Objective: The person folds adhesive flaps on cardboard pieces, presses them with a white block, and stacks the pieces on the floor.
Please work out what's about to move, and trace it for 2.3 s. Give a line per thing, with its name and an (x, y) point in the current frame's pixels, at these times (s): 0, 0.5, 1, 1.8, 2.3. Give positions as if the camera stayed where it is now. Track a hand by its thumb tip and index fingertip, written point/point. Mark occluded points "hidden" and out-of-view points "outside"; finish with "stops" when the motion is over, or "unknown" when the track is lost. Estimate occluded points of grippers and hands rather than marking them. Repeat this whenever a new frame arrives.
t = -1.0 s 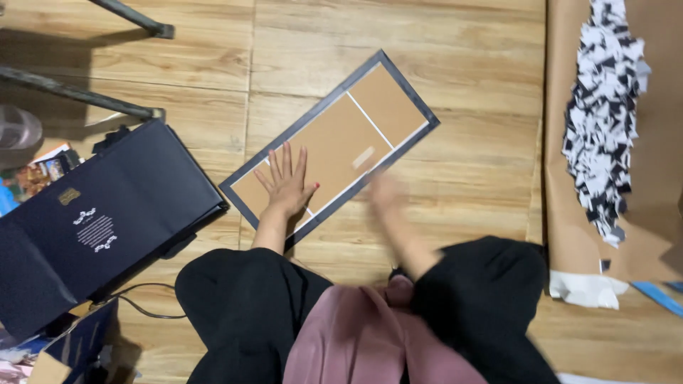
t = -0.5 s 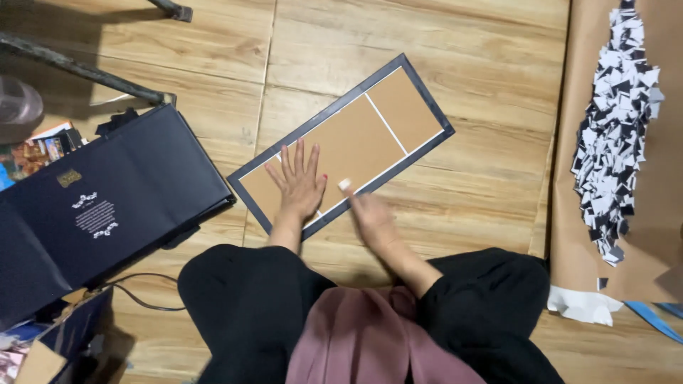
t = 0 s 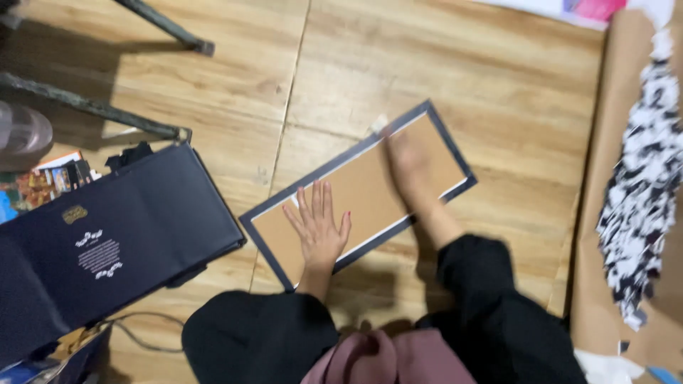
small white block: (380, 126) (406, 110) (390, 123) (472, 165) (455, 177)
right hand: (391, 145)/(392, 136) (408, 128)/(408, 118) (397, 149)/(394, 135) (489, 170)/(484, 174) (469, 183)/(468, 184)

